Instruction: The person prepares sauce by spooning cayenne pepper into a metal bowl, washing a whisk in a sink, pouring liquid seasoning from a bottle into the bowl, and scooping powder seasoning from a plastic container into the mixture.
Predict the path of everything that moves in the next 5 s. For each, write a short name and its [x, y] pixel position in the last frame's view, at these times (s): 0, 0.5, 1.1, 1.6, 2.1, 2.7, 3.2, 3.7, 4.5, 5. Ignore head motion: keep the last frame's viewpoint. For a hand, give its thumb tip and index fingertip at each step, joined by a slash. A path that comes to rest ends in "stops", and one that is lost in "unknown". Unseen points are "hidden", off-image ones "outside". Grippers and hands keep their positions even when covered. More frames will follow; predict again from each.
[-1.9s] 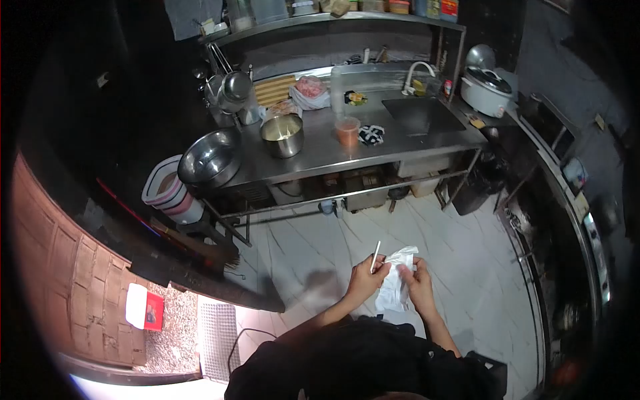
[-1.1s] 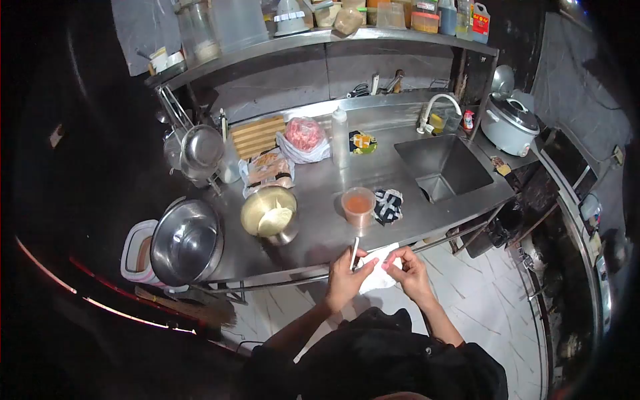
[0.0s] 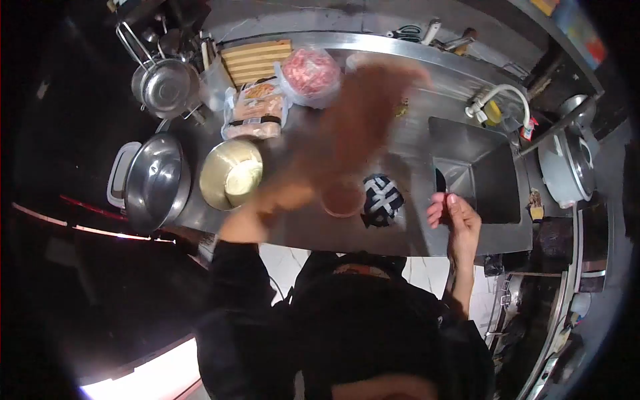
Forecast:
white plastic spork: hidden [385, 188] [378, 201] [386, 217] [353, 216] [350, 216] [419, 264] [431, 264] [411, 233] [412, 216]
short clear tub of red-orange powder: [342, 198] [342, 198] [349, 198] [344, 223] [334, 219] [335, 220] [399, 242] [415, 235] [386, 217] [392, 202]
metal bowl of creamy sauce: [232, 175] [232, 175] [266, 166] [273, 163] stops
round navy and white patterned cloth: [381, 200] [381, 200] [381, 200] [381, 200] [381, 200] [381, 200] [385, 199] [389, 201] [385, 199] [371, 212]
left hand: [416, 97]/[423, 79] [254, 184]/[238, 166] [237, 191]/[233, 190] [317, 202]/[342, 210] [309, 191]/[333, 193] [312, 193]/[334, 200] [376, 208]/[384, 190] [380, 199]/[382, 190] [393, 172]/[404, 188] [366, 181]/[392, 191]
right hand: [450, 196]/[433, 198] [380, 184]/[377, 189] [366, 200]/[369, 206] [375, 219]/[375, 212] [326, 242]/[359, 190] [334, 242]/[353, 193] [405, 250]/[424, 234] [431, 236]/[435, 236] [393, 221]/[414, 202] [391, 215]/[424, 187]

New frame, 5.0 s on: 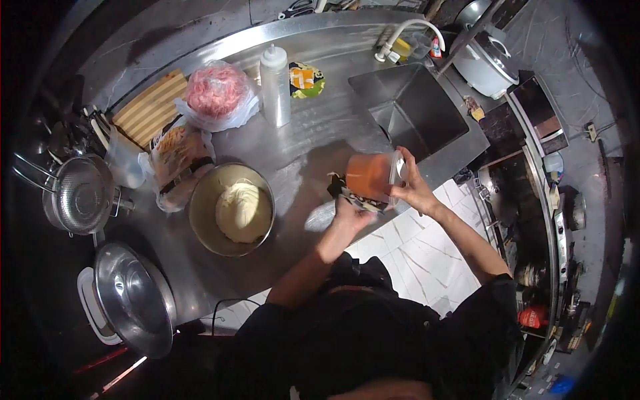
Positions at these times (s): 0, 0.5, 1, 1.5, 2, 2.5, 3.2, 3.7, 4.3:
white plastic spork: [406, 180] [395, 167] [399, 159] [400, 155] [385, 147] [447, 131] hidden hidden hidden
short clear tub of red-orange powder: [375, 177] [374, 164] [369, 173] [391, 162] [377, 154] stops
round navy and white patterned cloth: [352, 196] [341, 172] [335, 167] [329, 153] [320, 158] stops
left hand: [343, 172]/[371, 168] [341, 172]/[339, 163] [396, 183]/[402, 156] [359, 156]/[327, 134] [424, 69]/[419, 41] unknown
right hand: [389, 191]/[399, 149] [374, 181]/[399, 144] [389, 179]/[393, 141] [397, 182]/[399, 139] [381, 174]/[375, 128] [445, 136]/[441, 121] [444, 123]/[443, 110] [445, 110]/[445, 94] [444, 115]/[443, 99]

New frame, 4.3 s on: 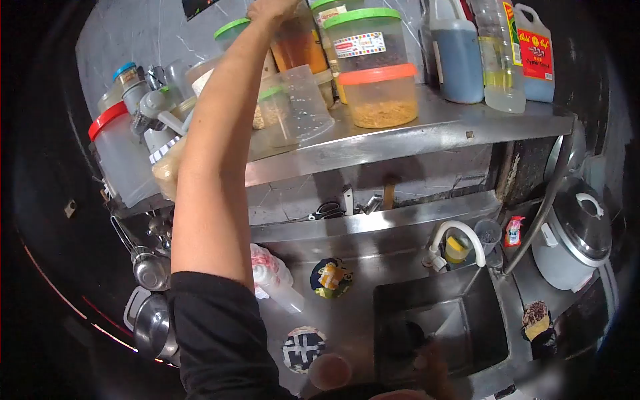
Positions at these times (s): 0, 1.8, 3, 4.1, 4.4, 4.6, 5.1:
white plastic spork: hidden hidden hidden hidden hidden [430, 310] [446, 308]
tall clear container labeled cayenne: [298, 45] [298, 45] [295, 46] hidden hidden [369, 64] [385, 230]
left hand: outside [292, 9]/[284, 7] [276, 24]/[271, 8] unknown

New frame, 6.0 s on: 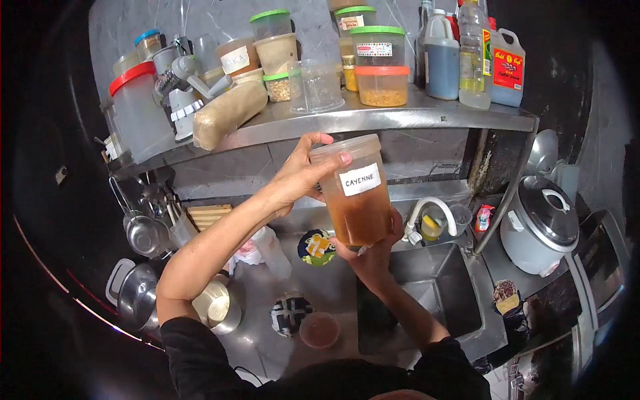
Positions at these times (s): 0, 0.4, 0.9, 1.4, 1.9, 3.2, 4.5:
white plastic spork: [396, 256] [381, 272] [360, 310] [348, 329] [448, 308] [412, 68] [420, 75]
short clear tub of red-orange powder: [319, 331] [319, 331] [319, 331] [325, 333] [394, 273] [314, 28] [326, 47]
tall clear container labeled cayenne: [355, 192] [363, 200] [259, 306] [259, 328] stops
left hand: [348, 154]/[331, 141] [324, 221]/[296, 166] [263, 318]/[220, 291] [264, 346]/[233, 325] [241, 329]/[220, 306] [319, 4]/outside [325, 30]/[323, 15]
right hand: [333, 242]/[393, 211] [332, 272]/[386, 224] [327, 314]/[331, 306] [338, 333]/[344, 327] [438, 277]/[431, 275] [382, 83]/[419, 59] [390, 83]/[407, 70]

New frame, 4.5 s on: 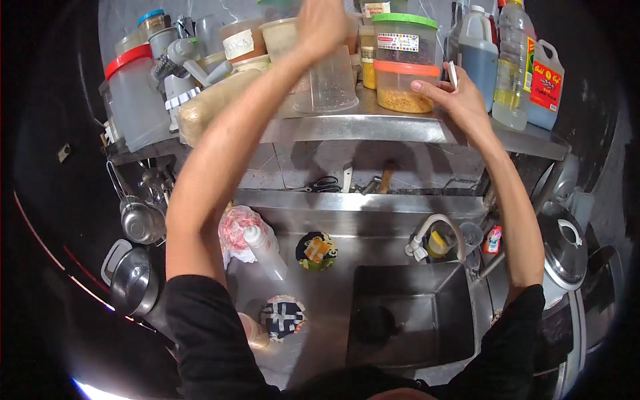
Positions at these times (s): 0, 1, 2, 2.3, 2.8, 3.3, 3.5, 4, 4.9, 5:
white plastic spork: [454, 80] [451, 81] [467, 98] [466, 98] [464, 98] [462, 94] [462, 90] [499, 107] [491, 102] [485, 100]
orange-lidded tub of golden granules: [406, 88] [405, 87] [399, 41] [380, 28] [355, 14] [334, 3] stops
small green-lidded tub with handwritten label: [376, 9] [376, 9] [376, 9] [376, 9] [376, 9] hidden hidden hidden [437, 24] [436, 32]
left hand: [341, 13]/outside [345, 13]/[340, 10] [406, 12]/[373, 4] unknown
right hand: [416, 86]/[438, 71] [415, 89]/[440, 69] [446, 78]/[451, 68] unknown

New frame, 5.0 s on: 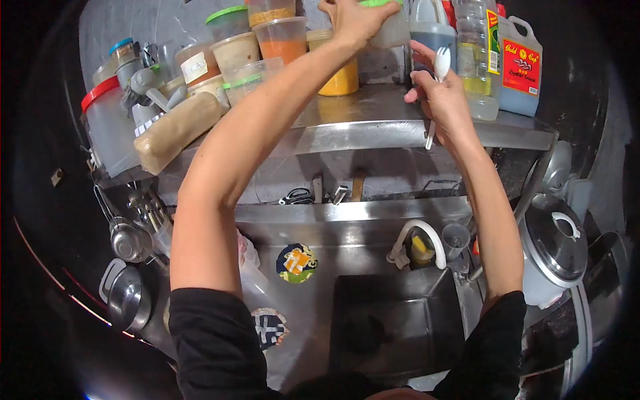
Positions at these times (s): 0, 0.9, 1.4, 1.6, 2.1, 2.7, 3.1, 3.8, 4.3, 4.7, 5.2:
white plastic spork: [437, 90] [388, 84] [406, 202] [407, 272] [361, 348] [267, 352] [254, 345] [204, 340] [192, 331] [160, 331] [143, 320]
tall clear container labeled cayenne: [231, 343] [231, 343] [231, 343] [231, 343] [231, 343] [231, 343] [231, 343] [231, 348] [219, 350] [191, 348] [177, 343]
small green-lidded tub with handwritten label: [385, 24] [386, 72] [390, 72] [390, 72] [390, 72] [390, 72] [390, 72] hidden hidden hidden hidden
clear jar of brown powder with yellow label: hidden [380, 27] [388, 32] [390, 35] [363, 33] [289, 36] hidden hidden hidden hidden hidden
left hand: [396, 8]/outside [385, 22]/[336, 8] [398, 44]/[354, 22] [396, 45]/[355, 20] [105, 300]/[102, 283] [147, 344]/[147, 345] [148, 340]/[152, 340] [208, 371]/[212, 369] [184, 360]/[205, 356] [160, 364]/[179, 354] [154, 363]/[170, 350]
right hand: [416, 73]/[415, 48] [391, 88]/[392, 82] [414, 203]/[408, 161] [412, 264]/[406, 227] [374, 355]/[361, 339] [264, 362]/[272, 352] [248, 353]/[260, 351] [209, 357]/[203, 330] [194, 350]/[192, 324] [169, 351]/[157, 326] [137, 334]/[158, 329]

